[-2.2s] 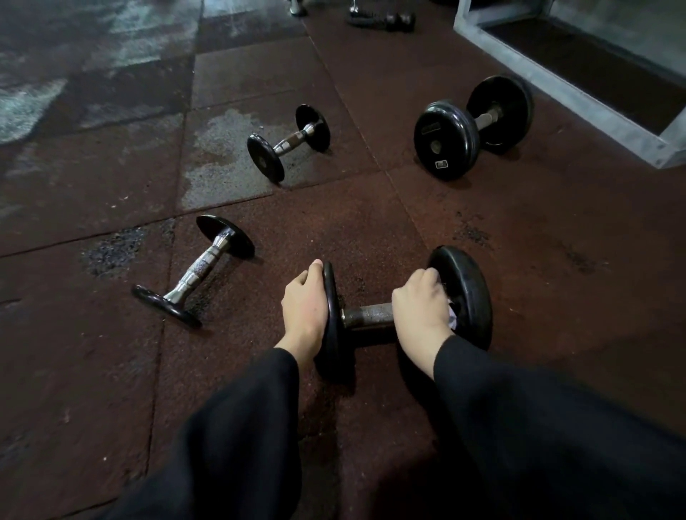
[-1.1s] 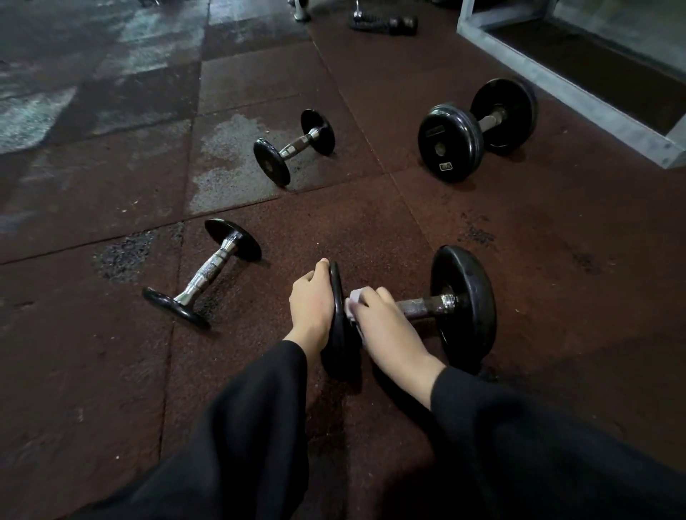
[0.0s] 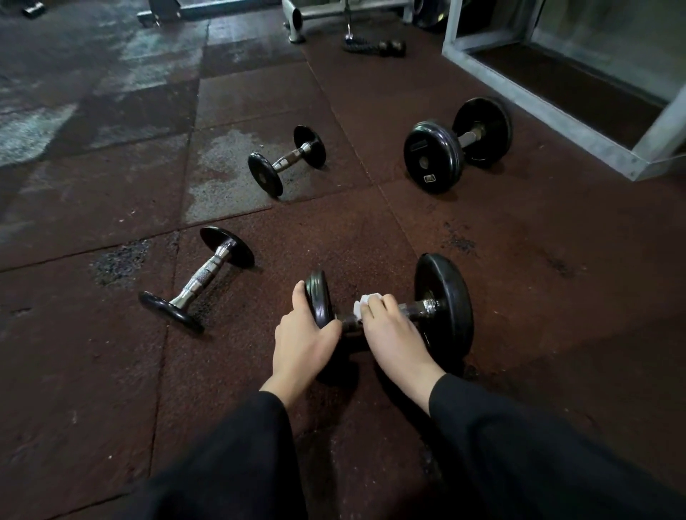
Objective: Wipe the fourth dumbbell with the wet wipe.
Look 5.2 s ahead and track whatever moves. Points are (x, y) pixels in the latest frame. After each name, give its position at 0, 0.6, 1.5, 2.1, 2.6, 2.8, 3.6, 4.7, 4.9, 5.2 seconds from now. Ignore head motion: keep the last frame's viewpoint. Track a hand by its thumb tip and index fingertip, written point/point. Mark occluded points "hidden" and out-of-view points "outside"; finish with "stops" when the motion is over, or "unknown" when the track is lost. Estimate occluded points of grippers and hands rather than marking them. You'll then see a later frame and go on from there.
large black dumbbell with metal handle: (384, 315) (361, 305) (359, 291) stops
white wet wipe: (366, 305) (354, 294) (331, 290) (364, 284) (403, 286) (368, 281) hidden (354, 296) (347, 295) (339, 303)
left hand: (335, 316)/(297, 275) (304, 261)/(296, 286) (299, 259)/(301, 277) (298, 259)/(293, 272) (299, 261)/(291, 272) stops
right hand: (367, 337)/(363, 326) (370, 313)/(356, 318) (340, 317)/(321, 303) (371, 312)/(354, 291) (360, 274)/(360, 279) (366, 300)/(362, 295) (389, 298)/(395, 317) (337, 310)/(315, 297) (331, 315)/(315, 298) (345, 334)/(326, 311)

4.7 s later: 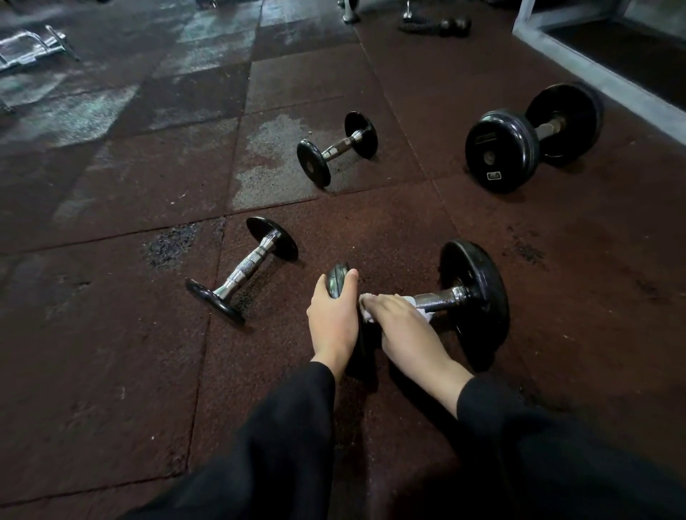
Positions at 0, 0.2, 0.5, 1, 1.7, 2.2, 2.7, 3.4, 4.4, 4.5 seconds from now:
large black dumbbell with metal handle: (413, 305) (411, 303) (412, 304) (410, 306) (407, 304) (396, 333) (386, 303) (392, 298) (385, 299) (386, 299)
white wet wipe: (405, 305) (397, 303) (387, 310) (442, 276) (442, 278) (415, 284) (386, 290) (352, 288) (379, 283) (390, 287)
left hand: (348, 267)/(347, 279) (348, 266)/(351, 280) (347, 267)/(350, 278) (357, 261)/(341, 274) (369, 332)/(322, 286) (345, 350)/(308, 311) (329, 270)/(305, 271) (324, 264)/(308, 262) stops
right hand: (385, 318)/(361, 301) (379, 324)/(361, 302) (391, 345)/(372, 318) (434, 288)/(437, 279) (440, 322)/(448, 301) (428, 319)/(420, 309) (397, 288)/(386, 283) (353, 307)/(331, 293) (388, 292)/(377, 290) (400, 279)/(393, 282)

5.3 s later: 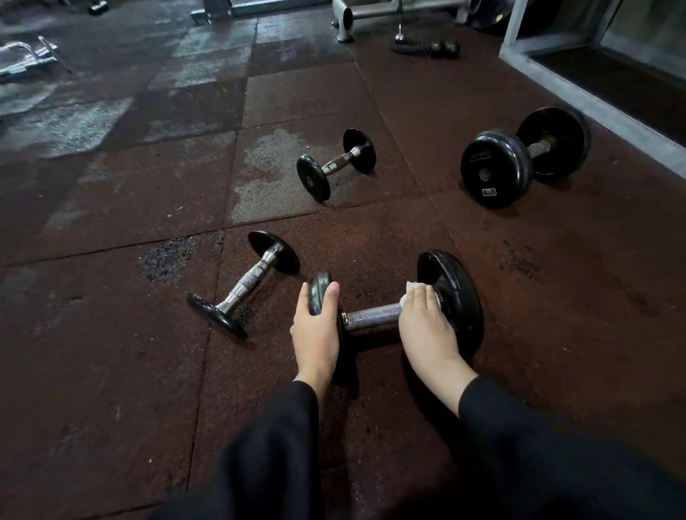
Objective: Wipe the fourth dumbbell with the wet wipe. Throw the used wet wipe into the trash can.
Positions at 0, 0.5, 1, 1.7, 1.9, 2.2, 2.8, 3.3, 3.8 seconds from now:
white wet wipe: (413, 292) (413, 294) (395, 304) (413, 298) (404, 304) (578, 213) hidden hidden hidden
left hand: (331, 283)/(308, 278) (333, 287)/(308, 279) (332, 284)/(309, 279) (318, 280)/(309, 276) (317, 282)/(300, 274) (397, 154)/(379, 171) unknown
right hand: (420, 318)/(423, 316) (422, 318)/(417, 320) (401, 334)/(394, 310) (421, 332)/(415, 330) (424, 305)/(411, 332) (606, 180)/(564, 194) unknown

